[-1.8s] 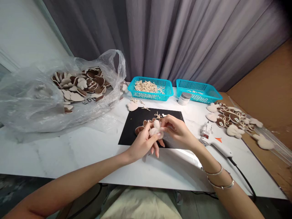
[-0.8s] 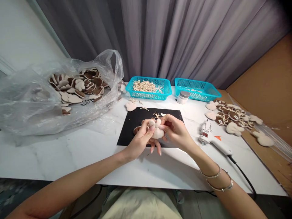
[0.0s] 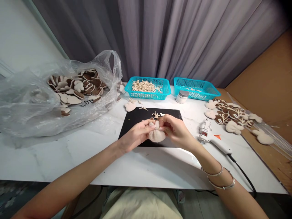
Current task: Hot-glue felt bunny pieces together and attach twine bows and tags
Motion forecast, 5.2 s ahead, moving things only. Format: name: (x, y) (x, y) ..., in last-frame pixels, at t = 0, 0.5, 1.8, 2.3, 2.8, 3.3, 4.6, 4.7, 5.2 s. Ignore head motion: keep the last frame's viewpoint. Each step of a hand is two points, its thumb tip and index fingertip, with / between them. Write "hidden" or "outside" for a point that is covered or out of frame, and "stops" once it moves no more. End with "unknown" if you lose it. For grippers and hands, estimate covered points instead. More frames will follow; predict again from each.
left hand: (157, 126)/(159, 127) (157, 127)/(157, 131) (155, 125)/(155, 124) (155, 126)/(156, 123) (155, 126)/(154, 123) (158, 131)/(155, 121) (159, 133)/(156, 124) (159, 133)/(156, 124) (157, 135)/(156, 125)
right hand: (162, 128)/(163, 130) (156, 130)/(160, 132) (161, 127)/(159, 129) (168, 127)/(160, 130) (166, 125)/(160, 129) (165, 127)/(157, 129) (163, 128)/(156, 130) (162, 130)/(155, 131) (163, 131)/(159, 135)

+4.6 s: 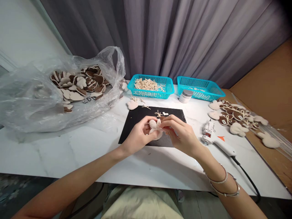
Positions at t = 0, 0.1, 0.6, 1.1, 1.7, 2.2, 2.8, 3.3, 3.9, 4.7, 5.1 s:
left hand: (163, 132)/(159, 123) (163, 132)/(159, 123) (160, 134)/(159, 123) (163, 134)/(160, 122) (163, 133)/(160, 122) (163, 134)/(160, 122) (159, 134)/(159, 122) (158, 134)/(160, 124) (159, 134)/(157, 124) (163, 136)/(164, 134) (160, 132)/(157, 140)
right hand: (166, 127)/(160, 129) (165, 129)/(158, 130) (166, 130)/(162, 134) (165, 130)/(159, 132) (167, 129)/(160, 131) (166, 129)/(161, 130) (163, 129)/(159, 132) (166, 130)/(163, 133) (163, 129)/(162, 131) (167, 129)/(162, 134) (170, 131)/(167, 131)

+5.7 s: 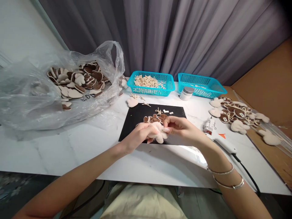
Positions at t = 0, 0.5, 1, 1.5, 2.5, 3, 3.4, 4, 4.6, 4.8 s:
brown and cream felt bunny: (159, 131) (158, 130) (159, 131) (160, 130) (156, 125) (157, 123) (156, 123) (156, 119) stops
right hand: (163, 129)/(168, 130) (164, 131)/(166, 131) (168, 129)/(168, 130) (169, 128)/(169, 127) (166, 125)/(162, 127) (173, 124)/(165, 128) (169, 125)/(162, 125) (173, 117)/(171, 123) (169, 121)/(169, 127) (169, 123)/(167, 130)

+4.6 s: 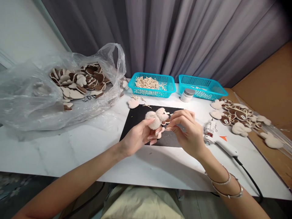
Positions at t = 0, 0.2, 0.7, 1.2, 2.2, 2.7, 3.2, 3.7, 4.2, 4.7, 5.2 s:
brown and cream felt bunny: (156, 119) (157, 120) (156, 124) (163, 131) (161, 136) (159, 126) (157, 131) (158, 133) (156, 133) (160, 130) (156, 127)
left hand: (155, 119)/(161, 128) (157, 120)/(158, 131) (158, 121)/(163, 122) (164, 133)/(168, 136) (165, 133)/(165, 140) (160, 126)/(163, 131) (159, 126)/(157, 136) (159, 128)/(162, 139) (158, 126)/(161, 141) (164, 129)/(165, 134) (158, 123)/(161, 128)
right hand: (170, 123)/(170, 129) (171, 125)/(168, 132) (170, 127)/(166, 133) (174, 123)/(171, 127) (173, 121)/(170, 127) (167, 124)/(168, 129) (167, 131)/(159, 135) (162, 129)/(164, 133) (160, 130)/(164, 132) (165, 125)/(168, 129) (166, 129)/(167, 133)

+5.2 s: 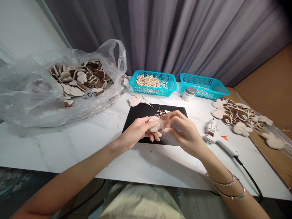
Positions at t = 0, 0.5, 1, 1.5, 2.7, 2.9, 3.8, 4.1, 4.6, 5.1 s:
brown and cream felt bunny: (157, 125) (159, 129) (160, 131) (160, 132) (160, 130) (160, 130) (157, 128) (165, 126) (170, 129) (170, 129)
brown and cream felt bunny: (135, 101) (135, 101) (135, 101) (135, 101) (135, 101) (135, 101) (135, 101) (135, 101) (132, 100) (163, 147)
left hand: (159, 122)/(162, 127) (163, 126)/(165, 130) (165, 131)/(167, 130) (165, 131)/(167, 134) (162, 129)/(165, 128) (161, 131)/(166, 126) (162, 133)/(157, 126) (160, 125)/(155, 119) (139, 105)/(137, 101) (163, 147)/(166, 133)
right hand: (167, 127)/(168, 132) (169, 124)/(169, 129) (167, 123)/(169, 127) (164, 125)/(168, 128) (160, 129)/(164, 130) (160, 128)/(165, 126) (160, 128)/(163, 126) (169, 125)/(171, 123) (176, 114)/(179, 118) (196, 142)/(191, 145)

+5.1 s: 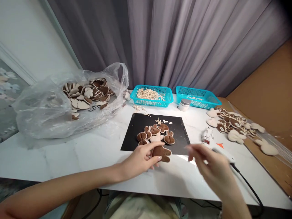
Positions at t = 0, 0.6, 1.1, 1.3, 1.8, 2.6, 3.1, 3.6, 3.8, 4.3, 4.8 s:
brown and cream felt bunny: (161, 154) (160, 155) (160, 155) (161, 155) (160, 156) (156, 157) (155, 158) (155, 158) (156, 157) (159, 156) (188, 141)
left hand: (162, 155)/(164, 142) (162, 163)/(169, 154) (161, 162)/(161, 158) (161, 158)/(160, 158) (159, 157)/(158, 161) (157, 159)/(157, 161) (156, 160)/(156, 162) (157, 159)/(156, 161) (157, 159)/(157, 161) (158, 157)/(163, 158) (186, 144)/(189, 144)
right hand: (190, 149)/(187, 152) (170, 166)/(160, 159) (166, 162)/(161, 160) (167, 161)/(161, 158) (174, 156)/(169, 153) (174, 106)/(175, 106) (186, 91)/(185, 94) (216, 103)/(215, 107) (220, 129)/(220, 135) (211, 154)/(213, 163) (190, 163)/(193, 175)

